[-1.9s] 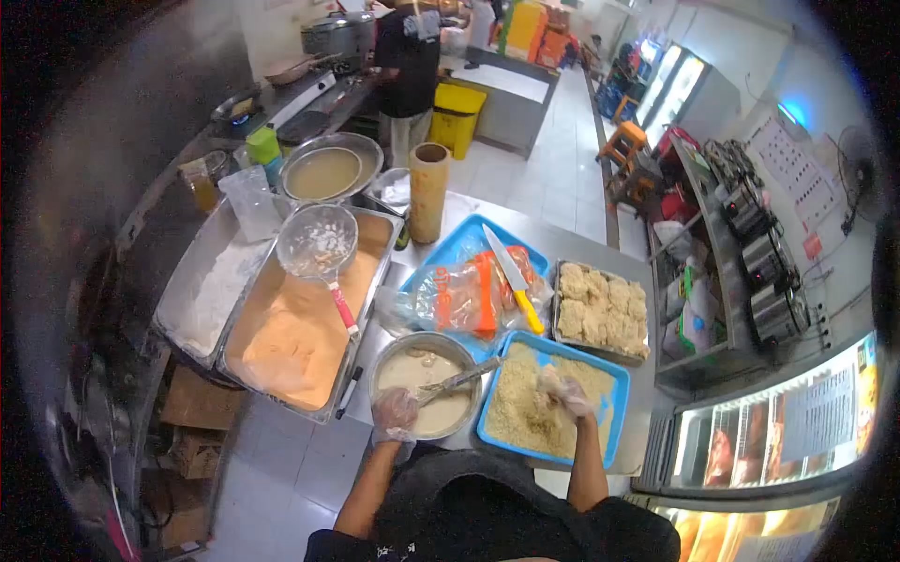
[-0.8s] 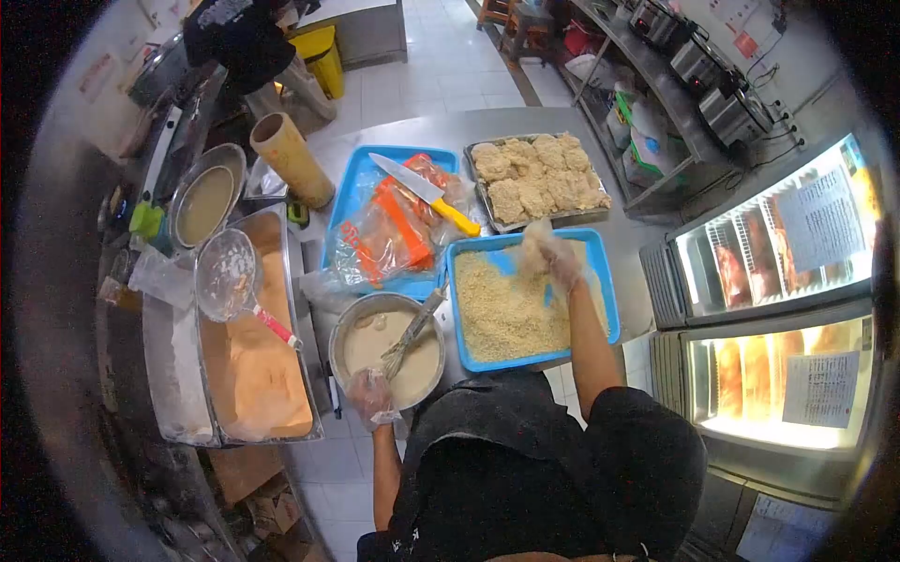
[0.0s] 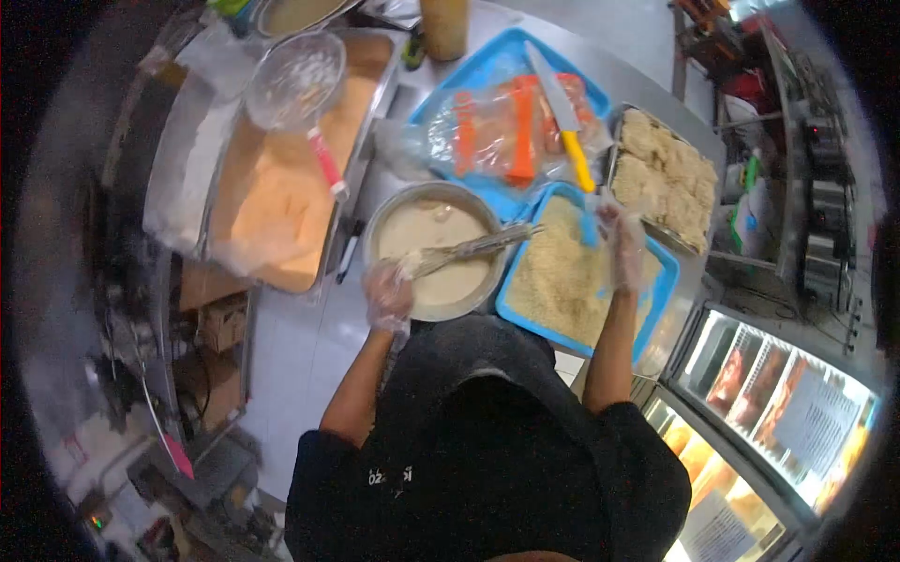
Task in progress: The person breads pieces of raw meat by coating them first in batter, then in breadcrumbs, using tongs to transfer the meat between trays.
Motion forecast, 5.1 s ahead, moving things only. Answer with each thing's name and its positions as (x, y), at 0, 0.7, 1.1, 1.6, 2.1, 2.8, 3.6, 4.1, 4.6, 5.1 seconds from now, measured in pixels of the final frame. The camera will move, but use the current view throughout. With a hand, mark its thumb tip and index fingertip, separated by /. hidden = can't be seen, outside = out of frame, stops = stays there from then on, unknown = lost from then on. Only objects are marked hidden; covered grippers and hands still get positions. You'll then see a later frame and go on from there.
metal whisk: (472, 247) (463, 254) (500, 237) (488, 232) (507, 252) (503, 259) (504, 261) (503, 263) (505, 256) (498, 274)
battered meat piece: hidden hidden hidden (414, 229) (421, 242) (412, 243) (432, 255) (431, 258) (418, 262) (410, 258)
left hand: (402, 278)/(397, 265) (398, 280)/(386, 243) (417, 255)/(390, 220) (407, 236)/(397, 225) (416, 251)/(406, 245) (395, 247)/(398, 237) (422, 262)/(418, 247) (423, 268)/(418, 249) (406, 268)/(398, 250) (406, 266)/(406, 262)
right hand: (616, 212)/(608, 205) (482, 267)/(483, 250) (526, 260)/(539, 245) (538, 245)/(538, 231) (589, 273)/(584, 260) (554, 284)/(568, 266) (576, 282)/(570, 271) (585, 284)/(579, 273) (584, 275)/(587, 258) (593, 304)/(600, 279)

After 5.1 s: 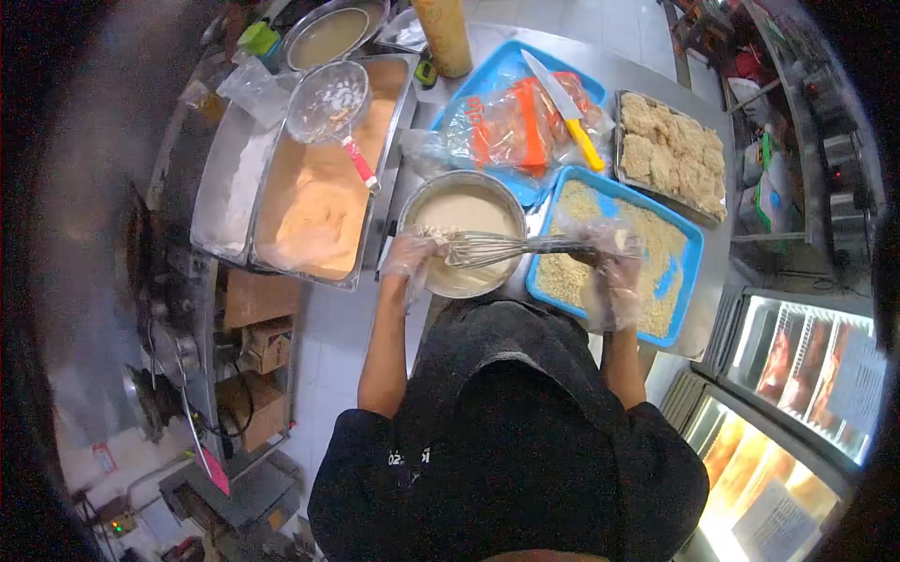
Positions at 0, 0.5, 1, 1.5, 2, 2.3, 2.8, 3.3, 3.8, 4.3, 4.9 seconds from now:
metal whisk: (520, 246) (531, 230) (531, 235) (536, 229) (524, 236) (532, 224) (524, 232) (517, 211) (517, 230) (517, 242) (497, 232)
battered meat piece: (439, 239) (442, 241) (442, 241) (447, 240) (442, 250) (445, 239) (434, 221) (440, 224) (445, 229) (440, 231) (419, 223)
left hand: (435, 246)/(435, 244) (446, 244)/(446, 236) (431, 242)/(428, 240) (444, 245)/(444, 229) (429, 246)/(427, 241) (431, 234)/(431, 230) (424, 226)/(421, 216) (434, 223)/(437, 217) (425, 218)/(429, 210) (421, 218)/(421, 209) (411, 222)/(410, 213)
right hand: (607, 248)/(611, 226) (600, 246)/(608, 223) (598, 244)/(609, 223) (605, 231)/(614, 216) (597, 240)/(606, 222) (589, 223)/(595, 205) (599, 224)/(600, 209) (593, 218)/(587, 207) (582, 226)/(572, 220) (569, 233)/(567, 221) (689, 307)/(699, 304)

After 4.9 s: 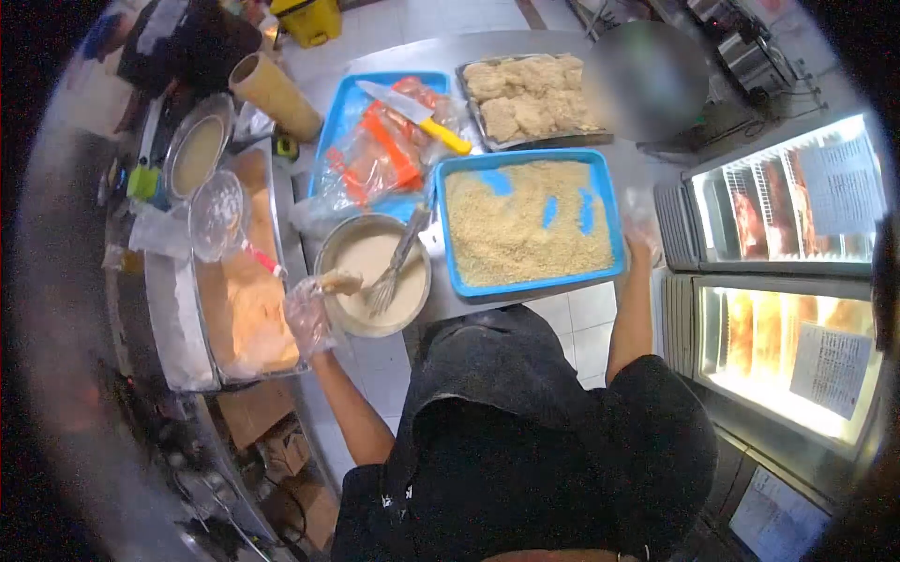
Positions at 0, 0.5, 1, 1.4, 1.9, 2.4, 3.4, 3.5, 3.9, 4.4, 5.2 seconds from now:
battered meat piece: (339, 282) (334, 286) (328, 284) (420, 232) (508, 231) (508, 231) (508, 231) (508, 231) (508, 231) (508, 231) hidden
left hand: (318, 291)/(314, 283) (316, 292)/(313, 287) (312, 289)/(310, 284) (408, 249)/(413, 237) (367, 303)/(363, 300) (363, 296)/(358, 297) (370, 295)/(364, 296) stops
right hand: (622, 224)/(632, 217) (618, 232)/(616, 225) (603, 231)/(604, 227) (601, 233)/(605, 228) (570, 234)/(578, 220) (549, 228)/(561, 204) (536, 229)/(547, 202) (529, 243)/(538, 213) (548, 236)/(552, 212) (541, 174)/(538, 169) (489, 211)/(480, 200)

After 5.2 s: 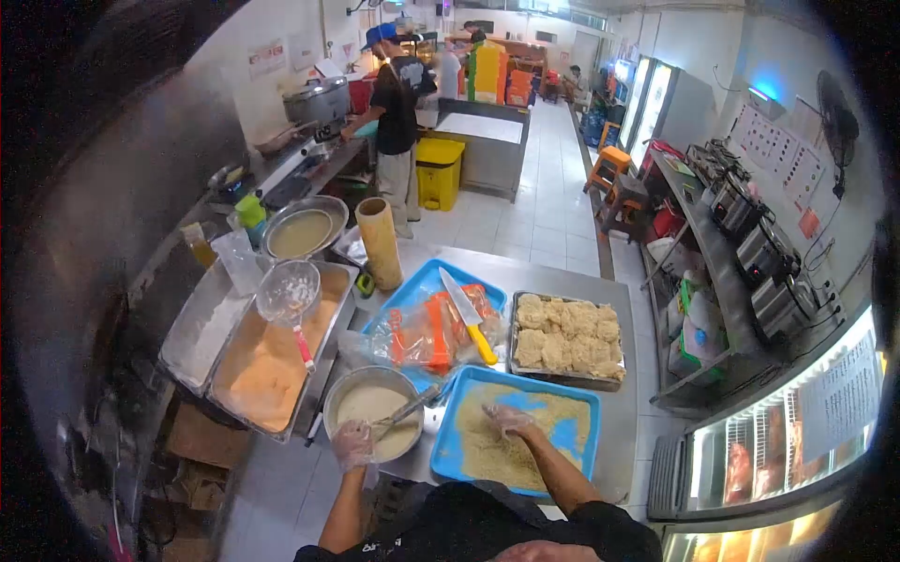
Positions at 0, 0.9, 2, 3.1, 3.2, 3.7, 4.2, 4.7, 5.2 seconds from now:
right hand: (487, 414)/(484, 404) (517, 458)/(536, 442) (465, 425)/(479, 400) (472, 430)/(477, 418) (474, 430)/(479, 422) (494, 423)/(501, 406) (469, 438)/(466, 430) (493, 411)/(504, 396) (482, 422)/(488, 401)

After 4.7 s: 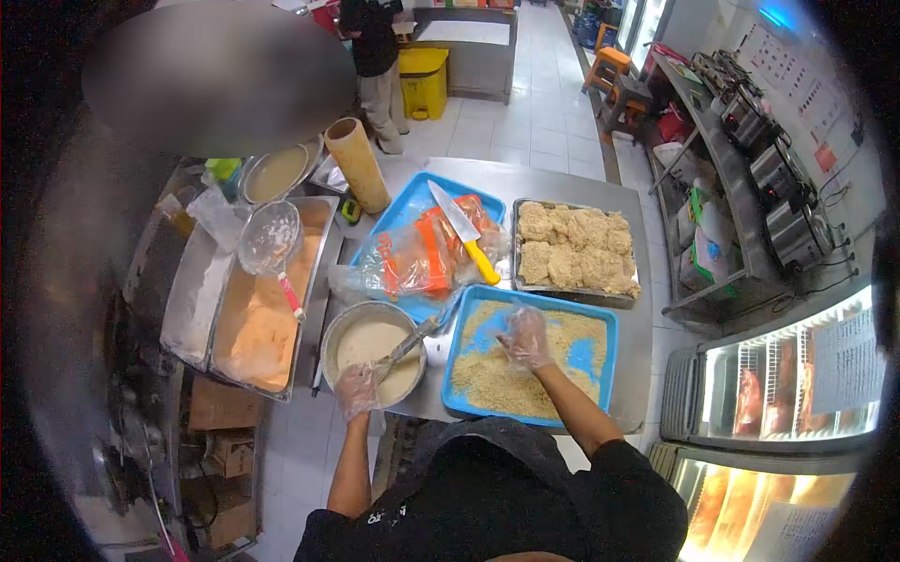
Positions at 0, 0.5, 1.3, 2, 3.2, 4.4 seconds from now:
right hand: (499, 338)/(510, 320) (489, 350)/(493, 326) (484, 364)/(487, 340) (503, 362)/(507, 334) (473, 357)/(482, 325) (492, 350)/(496, 320)

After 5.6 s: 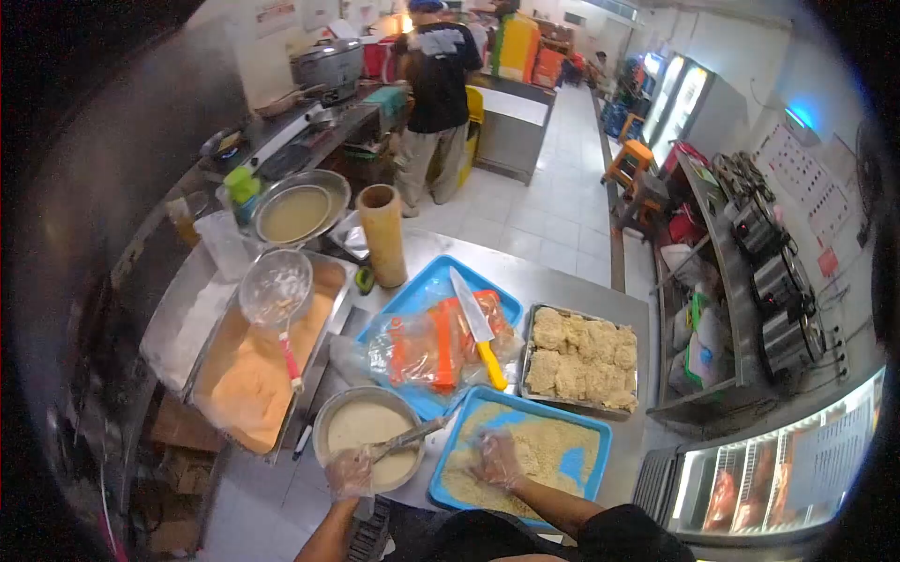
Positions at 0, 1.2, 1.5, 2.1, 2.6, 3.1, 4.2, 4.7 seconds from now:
metal whisk: (402, 440) (402, 440) (402, 440) (402, 440) (402, 440) (402, 440) (396, 421) (394, 448)
battered meat piece: hidden (497, 452) (498, 458) (550, 453) (600, 382) hidden hidden hidden
left hand: (365, 456)/(360, 459) (365, 452)/(358, 452) (363, 453)/(355, 451) (356, 454)/(350, 451) (363, 453)/(354, 449) (363, 455)/(354, 446) (331, 449)/(331, 435) (325, 457)/(326, 439)
right hand: (471, 465)/(477, 439) (560, 451)/(563, 443) (496, 455)/(507, 457) (556, 456)/(563, 440) (604, 383)/(607, 372) (538, 443)/(549, 425) (409, 421)/(411, 405) (419, 420)/(423, 419)

